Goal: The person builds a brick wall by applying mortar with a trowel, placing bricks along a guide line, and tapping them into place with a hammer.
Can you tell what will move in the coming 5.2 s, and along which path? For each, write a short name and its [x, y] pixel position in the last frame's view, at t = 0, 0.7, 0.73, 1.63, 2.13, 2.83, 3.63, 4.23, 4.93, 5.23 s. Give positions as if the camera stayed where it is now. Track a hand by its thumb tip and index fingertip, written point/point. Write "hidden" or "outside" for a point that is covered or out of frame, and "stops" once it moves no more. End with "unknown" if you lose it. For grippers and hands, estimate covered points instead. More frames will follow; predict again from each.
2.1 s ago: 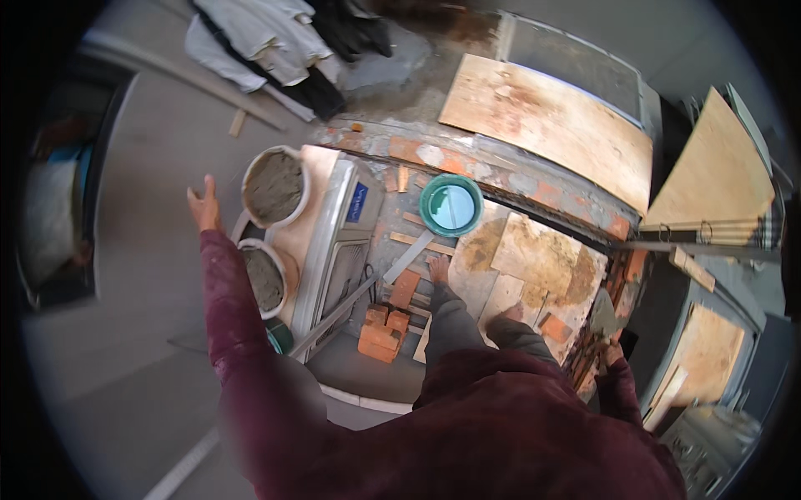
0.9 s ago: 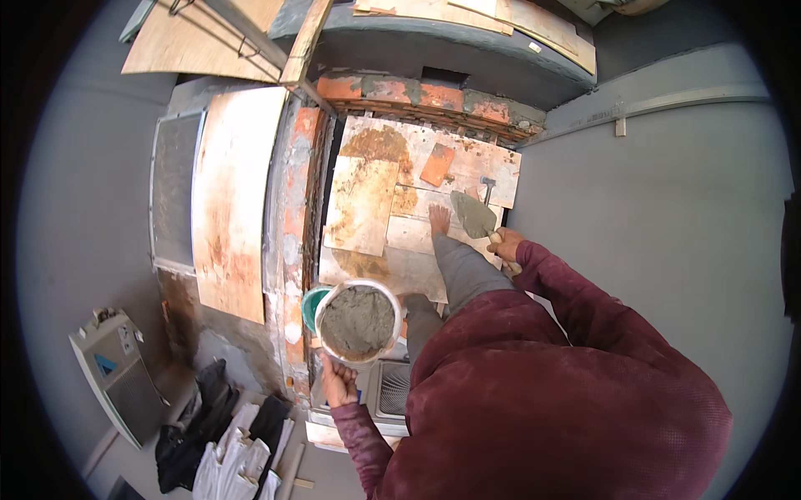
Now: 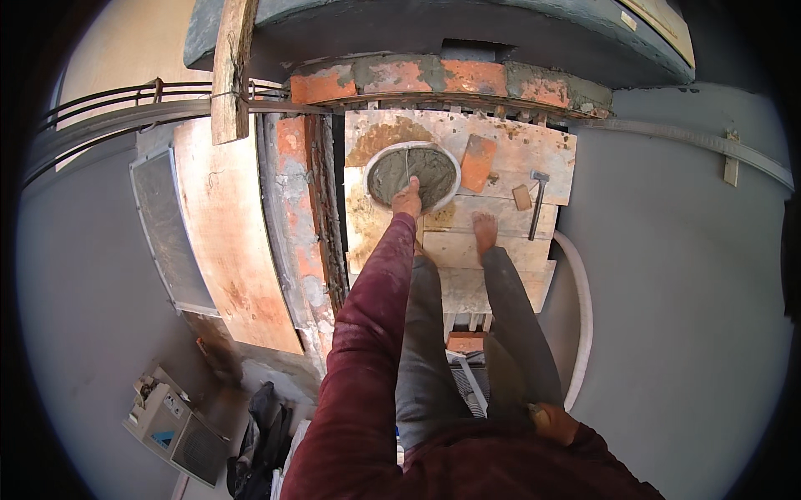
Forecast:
trowel with wooden handle: [516, 392] [441, 189] [440, 189] [442, 196] [442, 196] [442, 196] [442, 196] hidden hidden hidden
thin white guide string: hidden hidden hidden [403, 98] [403, 98] [403, 98] [329, 114] [375, 94] [382, 97] [386, 97]
left hand: [412, 178]/[414, 190] [459, 405]/[463, 401] [461, 407]/[465, 404] [275, 125]/[272, 119] [301, 108]/[288, 115] [300, 118]/[296, 112] [298, 120]/[298, 114] [307, 120]/[309, 113] stops
right hand: [532, 435]/[531, 415] [470, 220]/[457, 199] [467, 218]/[454, 197] [479, 144]/[476, 131] [448, 156]/[443, 144] [443, 163]/[439, 150] [348, 130]/[346, 125] [310, 121]/[314, 121] [313, 133]/[315, 127] [315, 125]/[314, 121]

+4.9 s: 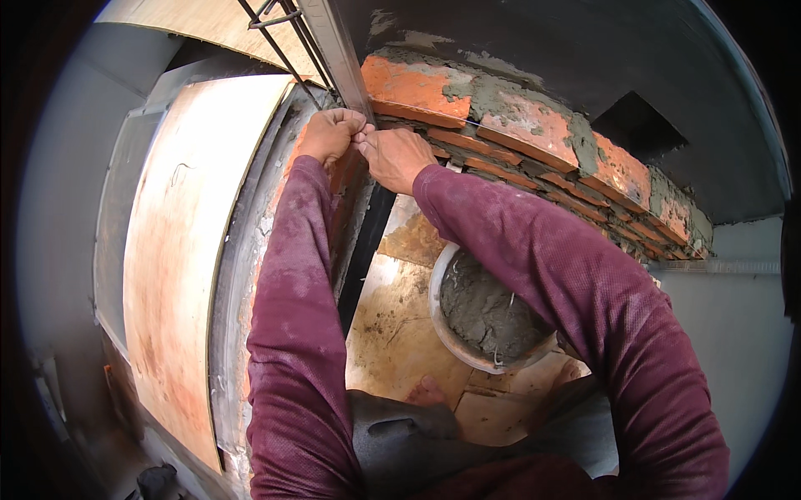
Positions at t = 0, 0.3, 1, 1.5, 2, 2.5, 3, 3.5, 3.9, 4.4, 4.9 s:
thin white guide string: [513, 136] [523, 137] [532, 134] [540, 129] [544, 132] [536, 125] [529, 122] [549, 133] stops
left hand: [361, 121]/[365, 120] [359, 119]/[364, 116] [334, 98]/[338, 98] [311, 94]/[317, 81] [306, 98]/[313, 82] [302, 84]/[312, 80] [306, 85]/[317, 80] [308, 86]/[313, 80] [308, 93]/[318, 86] [322, 97]/[332, 93] [330, 92]/[345, 88]
right hand: [366, 148]/[369, 145] [377, 134]/[376, 131] [372, 114]/[396, 80] [400, 73]/[390, 64] [331, 83]/[330, 94] [356, 89]/[348, 93] [363, 94]/[356, 96] [364, 97]/[355, 91] [351, 98]/[345, 95] [337, 117]/[338, 112] [355, 125]/[350, 126]

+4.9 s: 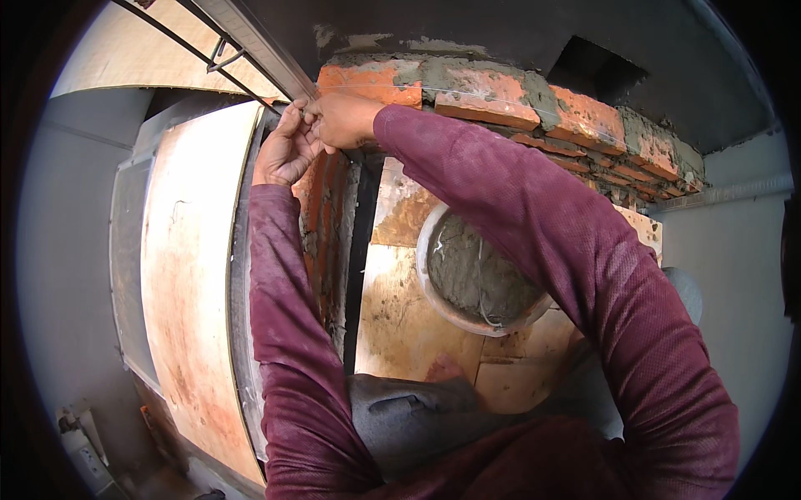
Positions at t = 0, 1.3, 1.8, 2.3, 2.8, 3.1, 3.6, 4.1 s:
thin white guide string: [494, 99] [582, 128] [632, 156] [641, 149] [625, 147] [630, 157] [657, 163] [639, 155]
left hand: [293, 108]/[306, 100] [254, 115]/[250, 116] [712, 163]/[706, 160] [696, 185]/[695, 181] [700, 183]/[696, 179] [693, 175]/[690, 172] [698, 199]/[704, 200] [688, 186]/[689, 179]
right hand: [320, 131]/[317, 133] [602, 155]/[577, 147] [709, 211]/[701, 205] [718, 213]/[710, 207] [694, 214]/[688, 209] [692, 208]/[686, 201] [700, 204]/[697, 199] [708, 212]/[707, 209]

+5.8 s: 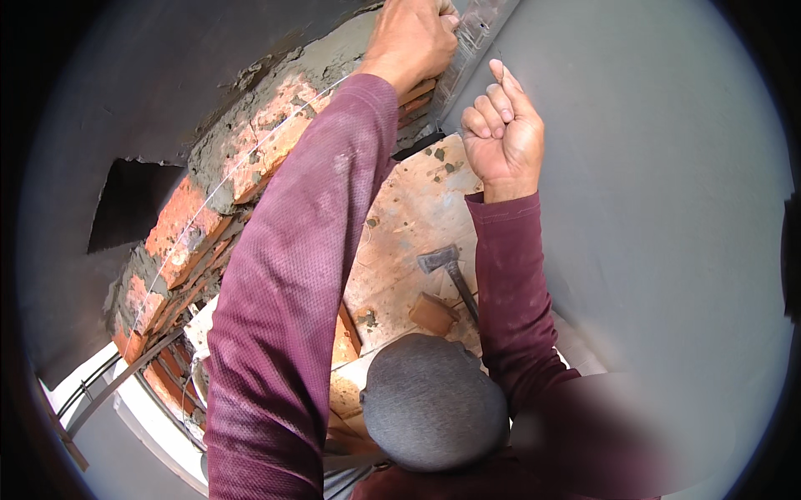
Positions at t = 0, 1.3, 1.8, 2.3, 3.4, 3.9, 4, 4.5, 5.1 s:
thin white guide string: [244, 160] [239, 162] [245, 150] [233, 140] [219, 174] [346, 44] [350, 38] [379, 32] [415, 27]
left hand: [449, 16]/[439, 25] [454, 13]/[451, 20] outside/[451, 9] outside outside outside outside outside outside
right hand: [512, 76]/[494, 61] [519, 80]/[503, 61] [531, 61]/[515, 38] [543, 52]/[524, 27] [459, 38]/[466, 6] outside outside outside [487, 8]/[497, 14]

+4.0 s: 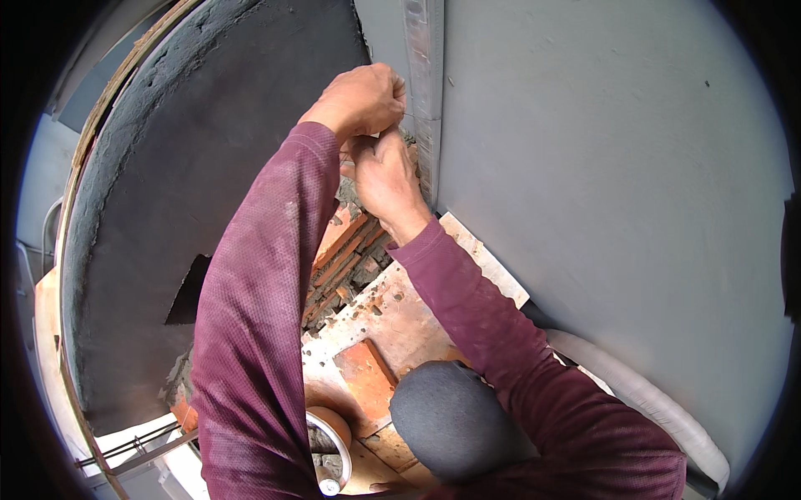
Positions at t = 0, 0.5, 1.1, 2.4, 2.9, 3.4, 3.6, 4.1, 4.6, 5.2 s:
thin white guide string: [347, 152] [368, 143] [394, 132] [263, 285] [283, 257] [283, 254] [272, 261] [272, 261] [255, 247] [263, 242]
left hand: [399, 111]/[392, 112] [384, 99]/[390, 97] [393, 82]/[390, 81] [399, 80]/[395, 56] [438, 97]/[393, 44] [437, 122]/[383, 37] [439, 115]/[405, 45] [209, 497]/[212, 480] [177, 432]/[184, 429] [182, 436]/[185, 433]
right hand: [357, 136]/[357, 128] [339, 135]/[335, 131] [425, 125]/[435, 125] [427, 125]/[434, 130] [445, 108]/[445, 121] [453, 113]/[458, 129] [470, 124]/[474, 128] [238, 401]/[236, 378] [200, 436]/[200, 435] [180, 439]/[184, 439]

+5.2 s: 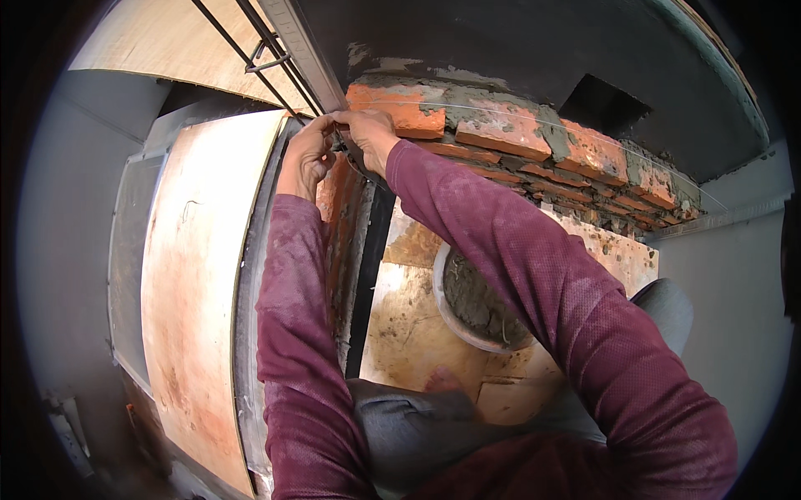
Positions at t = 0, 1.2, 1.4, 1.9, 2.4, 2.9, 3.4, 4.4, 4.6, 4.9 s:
thin white guide string: [532, 120] [532, 121] [540, 120] [544, 100] [550, 98] [550, 95] [548, 95] [547, 94] [550, 91] [556, 102]
left hand: [329, 116]/[337, 120] [318, 116]/[325, 121] [314, 108]/[317, 117] [286, 93]/[300, 85] [287, 92]/[294, 90] [284, 94]/[292, 91] [273, 96]/[283, 92] [301, 113]/[313, 118] [334, 115]/[348, 120] [280, 106]/[280, 112]
right hand: [335, 113]/[335, 120] [333, 120]/[334, 124] [347, 118]/[345, 123] [342, 90]/[334, 92] [340, 98]/[330, 110] [335, 96]/[325, 102] [334, 88]/[324, 86] [319, 104]/[319, 110] [319, 87]/[310, 95] [327, 94]/[316, 97]

